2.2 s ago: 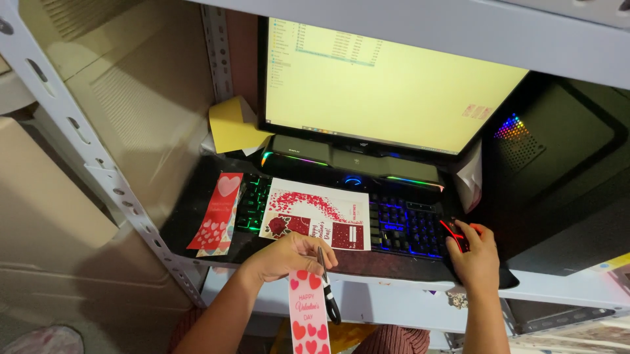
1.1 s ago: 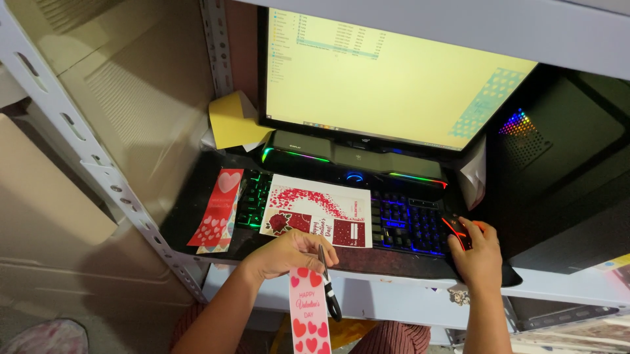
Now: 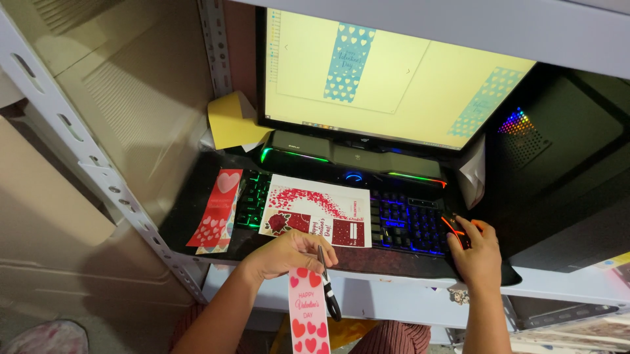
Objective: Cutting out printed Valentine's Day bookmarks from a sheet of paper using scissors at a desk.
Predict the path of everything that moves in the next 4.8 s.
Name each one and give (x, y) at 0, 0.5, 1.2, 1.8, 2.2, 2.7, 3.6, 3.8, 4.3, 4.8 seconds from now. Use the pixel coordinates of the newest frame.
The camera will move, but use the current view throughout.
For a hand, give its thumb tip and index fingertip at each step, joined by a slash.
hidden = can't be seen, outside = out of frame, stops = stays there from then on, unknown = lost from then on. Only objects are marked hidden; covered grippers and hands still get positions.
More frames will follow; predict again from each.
pink Valentine's bookmark with red hearts: (308, 311) (309, 312) (309, 312) (319, 323) (329, 348) outside (357, 283) (350, 268) (265, 230) (270, 249)
black and white scissors: (327, 287) (328, 288) (328, 288) (336, 293) (353, 304) (347, 290) (442, 316) (441, 303) (381, 308) (369, 324)
black light-up computer mouse: (456, 230) (459, 229) (460, 230) (466, 245) stops
left hand: (325, 269)/(331, 262) (324, 268)/(330, 262) (325, 267)/(330, 261) (330, 271)/(334, 263) (348, 288)/(352, 286) (355, 331)/(359, 327) (349, 310)/(301, 215) (339, 313)/(351, 288) (310, 273)/(261, 254) (319, 278)/(323, 276)
right hand: (452, 236)/(459, 218) (453, 234)/(463, 217) (454, 233)/(463, 216) (453, 262)/(456, 254) (347, 325)/(352, 286) (324, 327)/(320, 304) (371, 300)/(409, 262) (378, 292)/(409, 254) (377, 338)/(363, 301) outside/(334, 340)

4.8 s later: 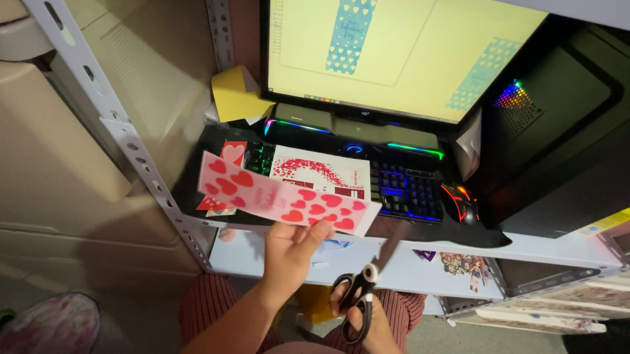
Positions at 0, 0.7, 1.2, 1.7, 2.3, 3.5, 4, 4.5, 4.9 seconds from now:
pink Valentine's bookmark with red hearts: (281, 201) (263, 220) (260, 233) (263, 238) (265, 238) (264, 237) (264, 237) (264, 237) (269, 227)
black and white scissors: (369, 275) (346, 280) (342, 278) (340, 275) stops
left hand: (325, 226)/(329, 225) (320, 230)/(324, 213) (323, 239)/(325, 226) (325, 242)/(326, 225) (326, 243)/(323, 221) (326, 244)/(325, 221) (326, 244)/(324, 219) (327, 243)/(323, 219) (322, 238)/(326, 227)
right hand: (357, 304)/(337, 291) (343, 316)/(319, 299) (345, 319)/(313, 300) (352, 318)/(309, 303) (352, 313)/(305, 293) (347, 315)/(311, 320) (347, 313)/(314, 322) (343, 311)/(317, 325) (343, 307)/(313, 317)

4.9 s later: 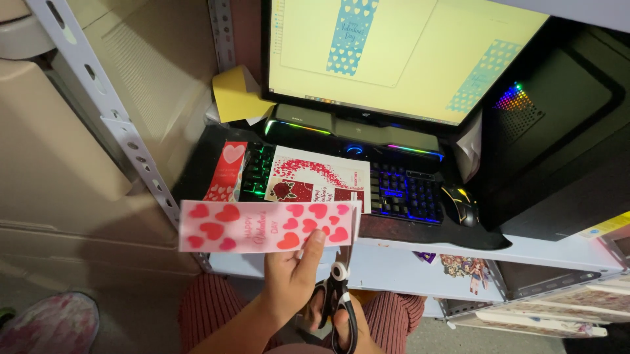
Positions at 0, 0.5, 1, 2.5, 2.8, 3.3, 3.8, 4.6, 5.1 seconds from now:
pink Valentine's bookmark with red hearts: (268, 226) (267, 236) (268, 239) (318, 152) (317, 164) (324, 163) (324, 163) (322, 166) (325, 170)
black and white scissors: (340, 272) (341, 270) (342, 270) (337, 291) stops
left hand: (321, 238)/(325, 226) (326, 244)/(331, 230) (328, 241)/(326, 227) (329, 232)/(332, 205) (327, 234)/(336, 201) (329, 238)/(340, 202) (331, 239)/(342, 202) (331, 241)/(342, 201) (334, 245)/(344, 206)
right hand: (341, 307)/(312, 317) (341, 304)/(314, 314) (340, 303)/(318, 316) (336, 328)/(316, 317) (334, 327)/(317, 318) (335, 329)/(318, 321) (339, 329)/(319, 321) (339, 327)/(317, 330) (344, 331)/(315, 322)

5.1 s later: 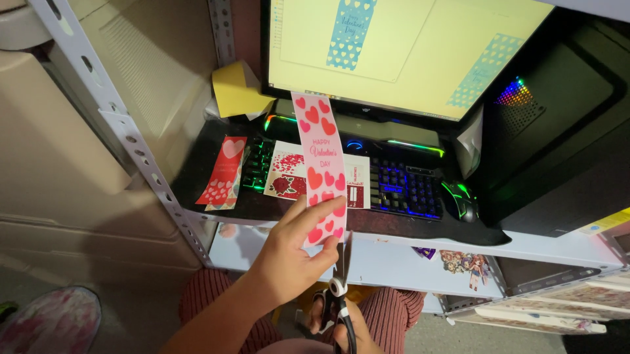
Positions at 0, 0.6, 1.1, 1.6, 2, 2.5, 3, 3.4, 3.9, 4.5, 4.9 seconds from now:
pink Valentine's bookmark with red hearts: (324, 165) (331, 175) (330, 176) (330, 176) (330, 176) (328, 177) (328, 178) (327, 182) (337, 182) stops
left hand: (332, 240)/(343, 201) (336, 247)/(348, 211) (338, 247)/(348, 211) (336, 247)/(348, 210) (337, 246)/(347, 210) (335, 247)/(346, 209) (334, 246)/(346, 210) (335, 237)/(341, 208) (342, 249)/(347, 216) stops
right hand: (342, 325)/(314, 316) (344, 316)/(313, 303) (343, 313)/(313, 309) (342, 311)/(313, 312) (341, 314)/(315, 316) (340, 314)/(316, 321) (335, 313)/(318, 324) (334, 315)/(315, 322) (338, 317)/(316, 312) stops

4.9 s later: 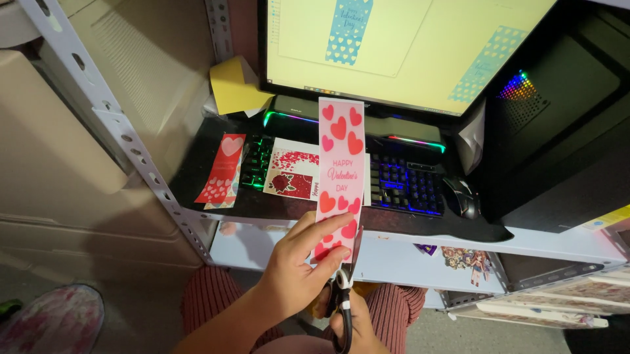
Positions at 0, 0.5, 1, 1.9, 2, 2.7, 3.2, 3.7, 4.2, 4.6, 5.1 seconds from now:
pink Valentine's bookmark with red hearts: (341, 181) (343, 180) (336, 188) (347, 195) (344, 192) (348, 198) (348, 199) (335, 201) (327, 199) (346, 213) (341, 212)
black and white scissors: (344, 279) (344, 278) (344, 282) (349, 282) (349, 283) (352, 283) (350, 284) (347, 286) (344, 286) (352, 293) (351, 294)
left hand: (344, 247)/(348, 217) (344, 248)/(347, 217) (340, 246)/(346, 216) (342, 252)/(351, 220) (342, 250)/(349, 217) (343, 256)/(353, 222) (345, 255)/(354, 223) (338, 246)/(346, 218) (335, 245)/(333, 202) (344, 258)/(348, 216) (343, 256)/(345, 215)

